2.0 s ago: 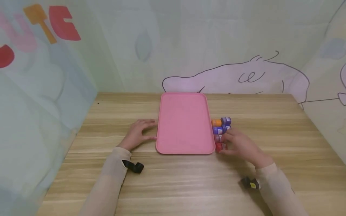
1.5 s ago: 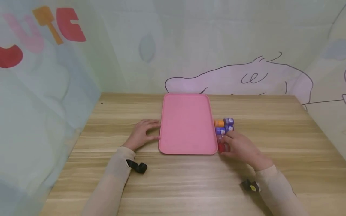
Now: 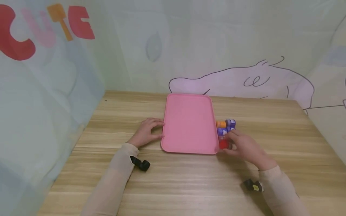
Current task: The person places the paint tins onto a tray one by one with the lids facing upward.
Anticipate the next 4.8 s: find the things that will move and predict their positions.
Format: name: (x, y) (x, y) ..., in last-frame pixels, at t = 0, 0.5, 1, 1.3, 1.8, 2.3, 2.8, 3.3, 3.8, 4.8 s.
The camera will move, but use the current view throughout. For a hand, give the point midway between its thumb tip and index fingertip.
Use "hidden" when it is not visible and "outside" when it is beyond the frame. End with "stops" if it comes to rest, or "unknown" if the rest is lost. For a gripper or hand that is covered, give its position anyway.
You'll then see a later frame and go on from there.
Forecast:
red paint tin: (224, 144) (221, 143) (213, 142) (207, 142) (198, 143) stops
right hand: (216, 146) (213, 145) (206, 143) (200, 142) (191, 143) (189, 143) (190, 143) (193, 141) (201, 136) (214, 141)

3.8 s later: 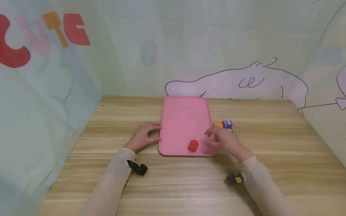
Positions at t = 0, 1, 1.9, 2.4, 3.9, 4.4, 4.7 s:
brown paint tin: hidden (222, 140) (219, 140) (220, 138) (203, 136) (199, 136) (197, 136)
right hand: (198, 138) (211, 142) (211, 142) (212, 140) (196, 137) (193, 136) (190, 136)

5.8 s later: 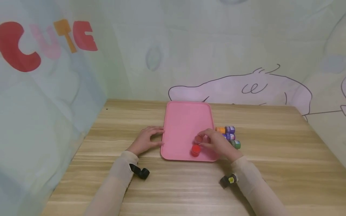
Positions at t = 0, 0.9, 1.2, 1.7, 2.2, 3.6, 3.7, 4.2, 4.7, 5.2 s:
right hand: (191, 141) (198, 136) (201, 135) (206, 134) (209, 135) (212, 138) (212, 138) (212, 139) (213, 139) (211, 138)

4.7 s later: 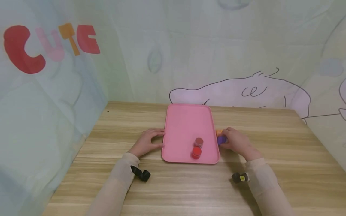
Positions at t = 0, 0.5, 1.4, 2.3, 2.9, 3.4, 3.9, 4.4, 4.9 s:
blue paint tin: (222, 140) (219, 138) (211, 137) (205, 136) (203, 135) stops
right hand: (214, 141) (211, 140) (204, 138) (198, 135) (196, 135) (195, 135) (195, 135) (197, 134) (200, 132)

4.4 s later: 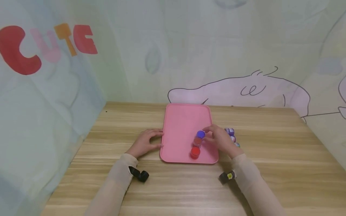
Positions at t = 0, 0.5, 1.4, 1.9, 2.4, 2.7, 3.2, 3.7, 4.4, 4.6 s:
orange paint tin: hidden hidden (219, 132) (219, 131) (218, 132) (218, 131) (218, 130) (214, 126) (210, 129) (209, 129)
right hand: (196, 134) (199, 132) (209, 131) (210, 132) (210, 133) (211, 132) (211, 130) (207, 127) (202, 129) (202, 129)

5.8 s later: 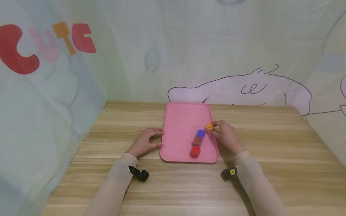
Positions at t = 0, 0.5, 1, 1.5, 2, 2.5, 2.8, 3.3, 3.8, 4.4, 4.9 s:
purple paint tin: hidden hidden hidden (228, 131) (229, 130) (228, 130) (228, 129) (228, 128) (229, 124) (226, 125) (221, 128)
right hand: (204, 127) (205, 127) (210, 127) (217, 127) (221, 129) (221, 129) (220, 130) (220, 130) (221, 126) (218, 126) (214, 129)

